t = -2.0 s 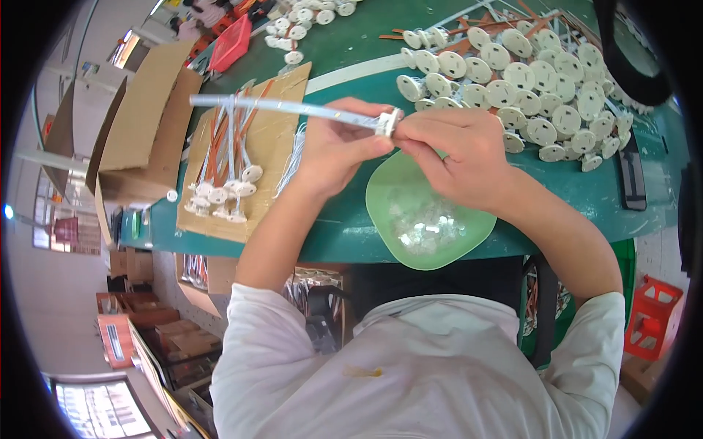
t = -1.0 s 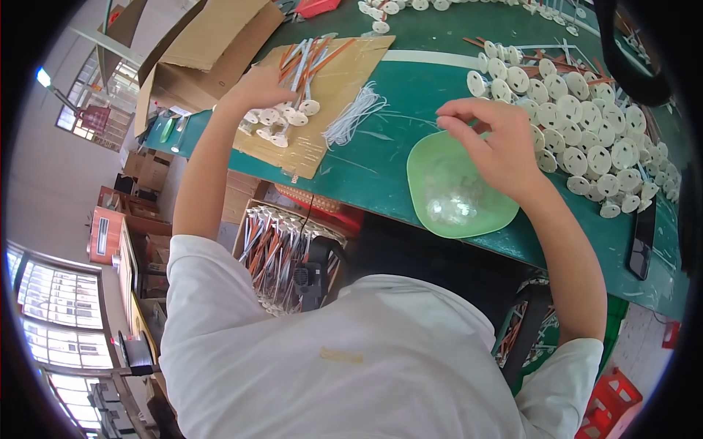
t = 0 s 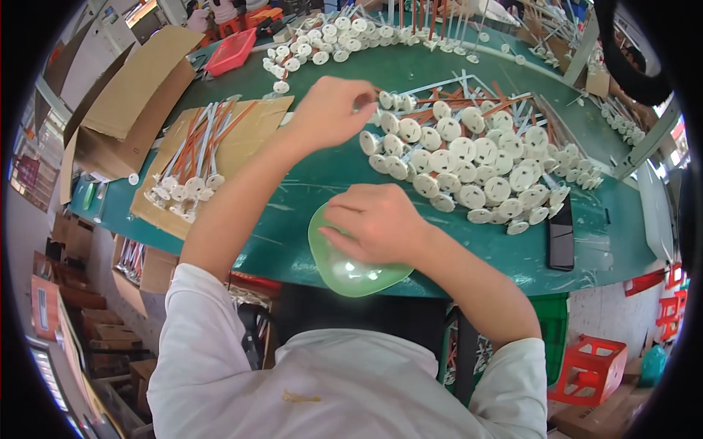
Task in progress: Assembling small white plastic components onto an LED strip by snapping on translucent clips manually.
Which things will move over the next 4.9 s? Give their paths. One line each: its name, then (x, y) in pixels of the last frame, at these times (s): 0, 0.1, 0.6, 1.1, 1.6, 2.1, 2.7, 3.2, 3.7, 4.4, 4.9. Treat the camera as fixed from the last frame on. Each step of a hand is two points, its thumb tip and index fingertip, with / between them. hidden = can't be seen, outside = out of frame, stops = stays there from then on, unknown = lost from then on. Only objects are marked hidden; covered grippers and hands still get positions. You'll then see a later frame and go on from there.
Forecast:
LED strip with round white base: (415, 94) (415, 94) (410, 88) (346, 140) (357, 128) (341, 139) hidden hidden hidden (350, 145) (347, 145)
left hand: (375, 109)/(369, 98) (406, 99)/(397, 88) (403, 102)/(399, 89) (360, 169)/(348, 148) (343, 180)/(349, 148) (347, 172)/(365, 153) (339, 134)/(345, 130) (342, 156)/(342, 132) (358, 160)/(351, 132) stops
right hand: (332, 231)/(337, 221) (336, 228)/(341, 220) (340, 210)/(342, 204) (359, 171)/(365, 150) (374, 174)/(366, 159) (371, 170)/(359, 157) (364, 194)/(353, 179) (369, 205)/(357, 196) (373, 218)/(361, 214) (366, 228)/(354, 225) (369, 251)/(356, 242)

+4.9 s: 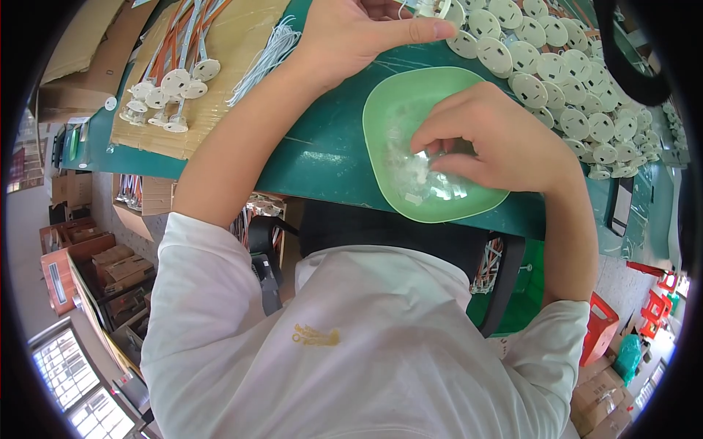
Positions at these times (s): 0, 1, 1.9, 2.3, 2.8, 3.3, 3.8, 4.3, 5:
LED strip with round white base: (428, 5) outside outside (365, 3) (368, 14) (389, 13) outside (148, 82) hidden
left hand: (440, 35)/outside (420, 36)/outside (414, 52)/outside (420, 41)/outside (424, 52)/outside (434, 64)/(432, 5) outside (173, 70)/(141, 88) outside
right hand: (442, 162)/(426, 147) (468, 42)/(463, 32) (461, 64)/(459, 46) (461, 50)/(465, 37) (470, 56)/(479, 43) (474, 63)/(485, 48) (473, 48)/(476, 28) (475, 69)/(479, 68) (443, 91)/(460, 95)

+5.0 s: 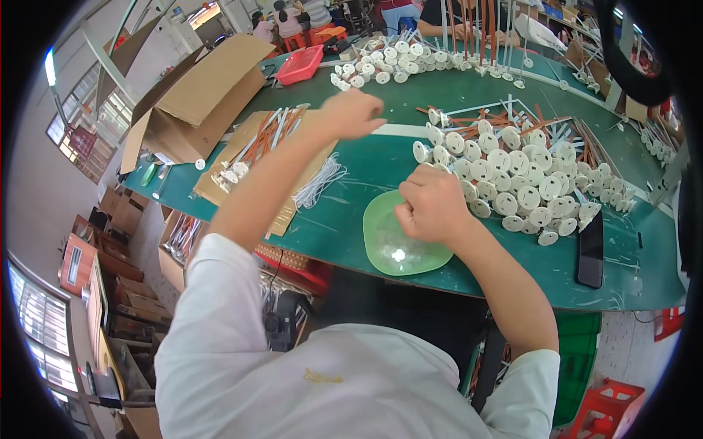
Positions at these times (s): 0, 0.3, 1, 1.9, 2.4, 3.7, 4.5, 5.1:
LED strip with round white base: (453, 114) (453, 114) (406, 133) (393, 148) (393, 150) (371, 129) (358, 157) (358, 154)
left hand: (380, 125)/(373, 114) (429, 121)/(427, 103) (409, 164)/(406, 148) (393, 184)/(411, 161) (389, 176)/(414, 161) (399, 159)/(401, 142) (383, 178)/(396, 140) (379, 174)/(392, 140)
right hand: (409, 202)/(418, 203) (405, 213)/(414, 210) (424, 164)/(428, 145) (412, 180)/(402, 168) (417, 177)/(407, 166) (412, 230)/(406, 228) (409, 183)/(406, 176) (405, 180)/(399, 170)

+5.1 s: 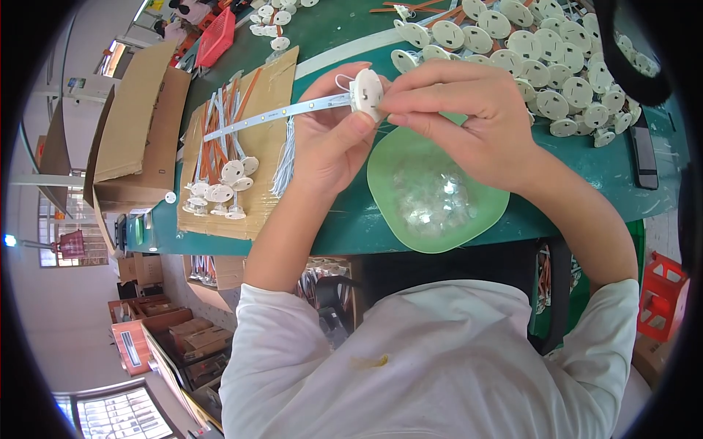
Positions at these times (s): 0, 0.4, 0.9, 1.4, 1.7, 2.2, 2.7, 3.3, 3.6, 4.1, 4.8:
LED strip with round white base: (319, 104) (321, 108) (329, 108) (335, 111) (337, 109) (321, 70) (190, 165) hidden hidden hidden hidden
LED strip with round white base: (402, 11) (402, 11) (402, 11) (402, 11) (402, 11) (402, 11) (402, 11) (402, 11) (402, 11) (391, 14) (388, 23)
left hand: (362, 123)/(358, 61) (364, 141)/(366, 70) (382, 118)/(370, 66) (370, 115)/(369, 74) (373, 117)/(371, 73) (377, 116)/(368, 67) (202, 170)/(202, 182) (239, 136)/(218, 143) (332, 43)/(322, 33) (382, 17)/(391, 10) (393, 33)/(397, 16)
right hand: (406, 113)/(391, 104) (408, 129)/(402, 123) (413, 105)/(409, 96) (411, 102)/(410, 94) (413, 102)/(411, 94) (414, 109)/(403, 95) (403, 126)/(395, 117) (393, 141)/(399, 123) (397, 152)/(402, 142) (400, 130)/(412, 127) (401, 137)/(414, 134)

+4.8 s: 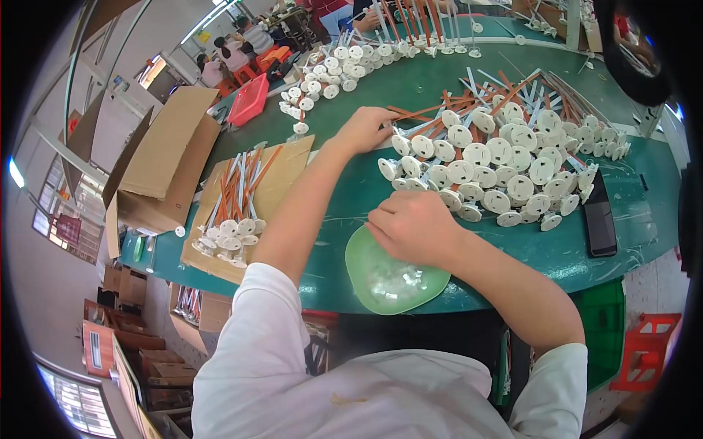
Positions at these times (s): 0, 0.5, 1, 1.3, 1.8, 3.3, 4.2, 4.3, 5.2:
LED strip with round white base: (388, 125) (276, 97) (331, 171) (352, 187) (357, 188) (362, 181) (322, 195) (324, 196) (317, 202)
left hand: (391, 134)/(397, 118) (292, 128)/(299, 117) (364, 209)/(378, 177) (369, 213)/(386, 179) (373, 206)/(381, 178) (371, 186)/(373, 165) (357, 217)/(349, 167) (356, 218)/(349, 169) (357, 223)/(348, 176)
right hand: (377, 225)/(387, 224) (374, 220)/(377, 216) (384, 197)/(380, 175) (391, 197)/(379, 187) (390, 194)/(384, 185) (418, 233)/(405, 228) (382, 199)/(377, 195) (381, 200)/(377, 196) (378, 207)/(375, 195)

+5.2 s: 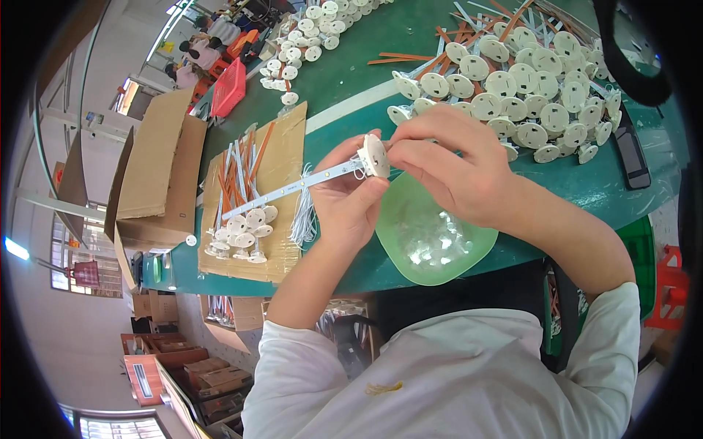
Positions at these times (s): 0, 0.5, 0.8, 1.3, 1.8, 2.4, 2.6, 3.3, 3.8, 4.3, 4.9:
LED strip with round white base: (330, 173) (330, 175) (325, 166) (333, 165) (275, 111) (218, 233) hidden hidden hidden hidden hidden
LED strip with round white base: hidden hidden hidden hidden hidden hidden hidden (452, 46) (418, 56) (378, 104) (379, 132)
left hand: (382, 188)/(358, 134) (379, 184)/(352, 141) (379, 179)/(355, 139) (378, 175)/(367, 135) (305, 125)/(303, 105) (228, 220)/(218, 227) (217, 207)/(203, 216) (453, 52)/(457, 26) (424, 74)/(428, 53) (408, 148)/(402, 109) (412, 150)/(405, 119)
right hand: (403, 164)/(399, 150) (400, 168)/(396, 157) (399, 165)/(392, 154) (405, 160)/(399, 157) (402, 146)/(398, 135) (396, 165)/(404, 161) (391, 177)/(395, 172) (416, 201)/(412, 194) (408, 196)/(399, 190) (411, 150)/(408, 132) (414, 140)/(401, 132)

